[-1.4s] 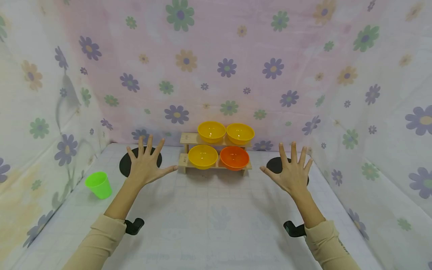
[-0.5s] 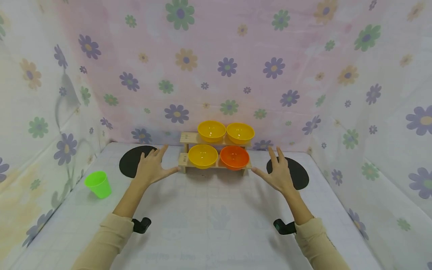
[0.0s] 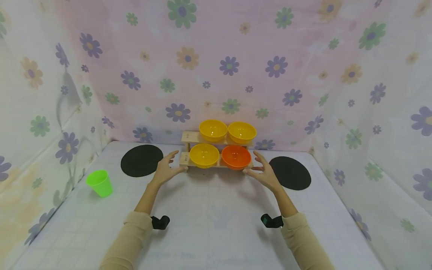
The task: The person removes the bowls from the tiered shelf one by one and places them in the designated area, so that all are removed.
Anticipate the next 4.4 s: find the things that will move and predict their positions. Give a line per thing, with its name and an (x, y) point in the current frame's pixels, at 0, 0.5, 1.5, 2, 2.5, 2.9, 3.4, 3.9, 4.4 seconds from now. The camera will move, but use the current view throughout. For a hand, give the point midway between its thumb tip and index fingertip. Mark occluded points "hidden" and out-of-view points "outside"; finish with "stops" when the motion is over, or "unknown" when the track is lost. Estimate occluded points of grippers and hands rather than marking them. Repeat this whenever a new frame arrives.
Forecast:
orange bowl: (236, 157) (236, 157) (237, 160) (233, 171) (223, 181) (214, 186) (208, 190) (203, 192) (202, 192)
right hand: (254, 161) (246, 161) (245, 163) (243, 175) (233, 185) (224, 190) (217, 194) (213, 195) (212, 196)

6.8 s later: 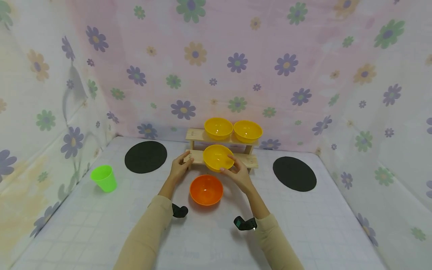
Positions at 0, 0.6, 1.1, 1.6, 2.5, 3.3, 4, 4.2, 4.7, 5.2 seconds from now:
yellow bowl: (218, 158) (231, 169) (236, 179) (240, 188) (240, 192) stops
right hand: (229, 162) (241, 174) (247, 183) (250, 194) (250, 197) (265, 159) (257, 134) (254, 133) (255, 133) (258, 135)

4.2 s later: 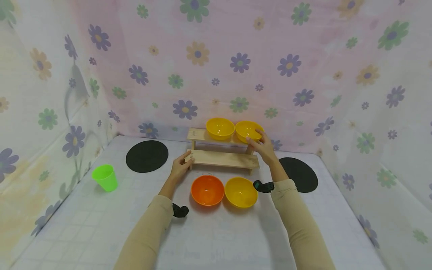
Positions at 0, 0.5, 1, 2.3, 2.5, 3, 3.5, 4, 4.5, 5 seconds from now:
yellow bowl: (249, 132) (249, 132) (251, 133) (258, 151) (260, 154) (264, 162) (266, 171) (270, 180) (273, 188) (273, 192)
right hand: (256, 134) (257, 134) (260, 135) (267, 153) (270, 157) (274, 166) (276, 175) (279, 184) (283, 192) (283, 195)

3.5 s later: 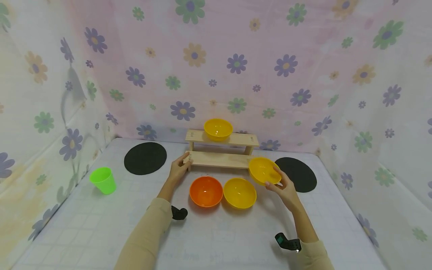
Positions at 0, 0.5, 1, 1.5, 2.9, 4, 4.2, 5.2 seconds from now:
yellow bowl: (265, 171) (268, 180) (272, 188) (272, 192) stops
right hand: (274, 175) (278, 184) (281, 192) (281, 195) (277, 168) (231, 135) (228, 133) (227, 134)

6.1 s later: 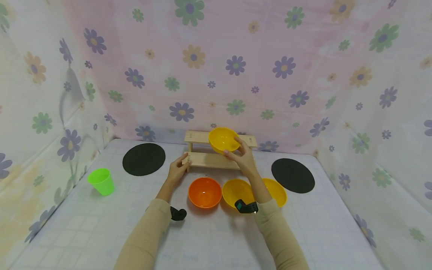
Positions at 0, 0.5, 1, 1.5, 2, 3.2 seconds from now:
yellow bowl: (224, 140) (226, 147) (231, 155) (239, 164) (255, 170) (306, 188)
right hand: (234, 144) (237, 152) (243, 160) (250, 167) (266, 176) (318, 194)

